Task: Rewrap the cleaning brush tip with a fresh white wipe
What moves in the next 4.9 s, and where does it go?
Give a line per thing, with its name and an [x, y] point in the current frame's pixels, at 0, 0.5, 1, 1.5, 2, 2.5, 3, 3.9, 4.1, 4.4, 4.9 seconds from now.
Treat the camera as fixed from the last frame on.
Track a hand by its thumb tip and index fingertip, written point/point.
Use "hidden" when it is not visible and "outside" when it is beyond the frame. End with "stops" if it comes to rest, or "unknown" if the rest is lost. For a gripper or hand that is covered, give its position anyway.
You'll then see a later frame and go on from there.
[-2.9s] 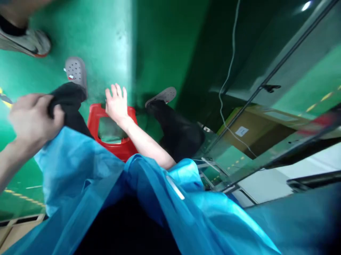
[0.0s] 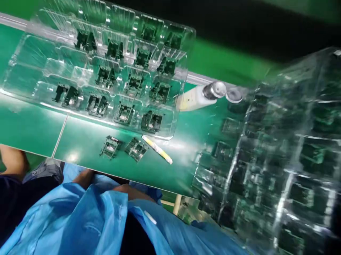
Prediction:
green circuit board assembly: [110, 147] [110, 147] [108, 145] [111, 144] [110, 148] [109, 145] [96, 157] [95, 159] [95, 165] [95, 172] [94, 169]
green circuit board assembly: [136, 149] [136, 149] [133, 142] [133, 146] [130, 148] [127, 148] [117, 159] [115, 160] [119, 161] [122, 163] [118, 165]
right hand: [107, 197]/[109, 198] [132, 166]/[149, 146] [128, 146]/[143, 128] [127, 154]/[142, 136] [125, 155]/[141, 137] [122, 156]/[131, 134] [109, 172]/[115, 147] [109, 172]/[112, 147] [112, 174]/[119, 145] [115, 178]/[123, 148] [110, 178]/[117, 150]

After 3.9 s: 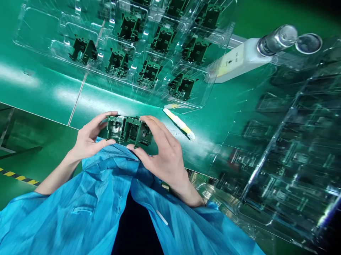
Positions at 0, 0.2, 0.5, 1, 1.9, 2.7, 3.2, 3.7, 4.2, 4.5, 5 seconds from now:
green circuit board assembly: [116, 128] [119, 133] [121, 139] [118, 138] [116, 137] [113, 140] [107, 140] [106, 123] [113, 123] [111, 127] [99, 129]
green circuit board assembly: [137, 132] [141, 134] [143, 137] [139, 139] [137, 139] [136, 141] [131, 142] [144, 132] [170, 144] [167, 137] [143, 124]
left hand: [116, 143]/[112, 112] [120, 151]/[115, 115] [124, 156]/[125, 117] [115, 155]/[113, 123] [115, 154]/[111, 121] [112, 158]/[109, 122] [107, 155]/[105, 123] [104, 136]/[100, 126] [100, 129]/[101, 119] [106, 131]/[100, 116] [91, 116]/[109, 117]
right hand: [130, 144]/[138, 115] [134, 146]/[143, 117] [138, 150]/[145, 121] [131, 151]/[138, 123] [129, 152]/[140, 124] [127, 155]/[140, 124] [122, 156]/[133, 123] [141, 150]/[132, 146] [158, 167]/[146, 173] [157, 160]/[164, 151] [163, 118]/[135, 117]

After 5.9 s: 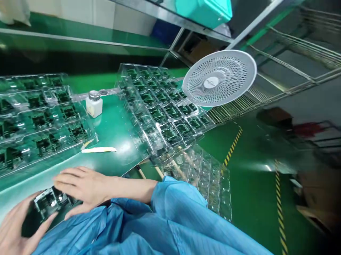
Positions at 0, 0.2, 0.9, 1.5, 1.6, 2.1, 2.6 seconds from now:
green circuit board assembly: hidden hidden [27, 129] [13, 63] outside outside outside
green circuit board assembly: [65, 196] [64, 200] [62, 122] outside stops
right hand: [61, 213]/[55, 183] [55, 211]/[48, 194] [39, 136]/[27, 110] [1, 73]/outside outside outside outside

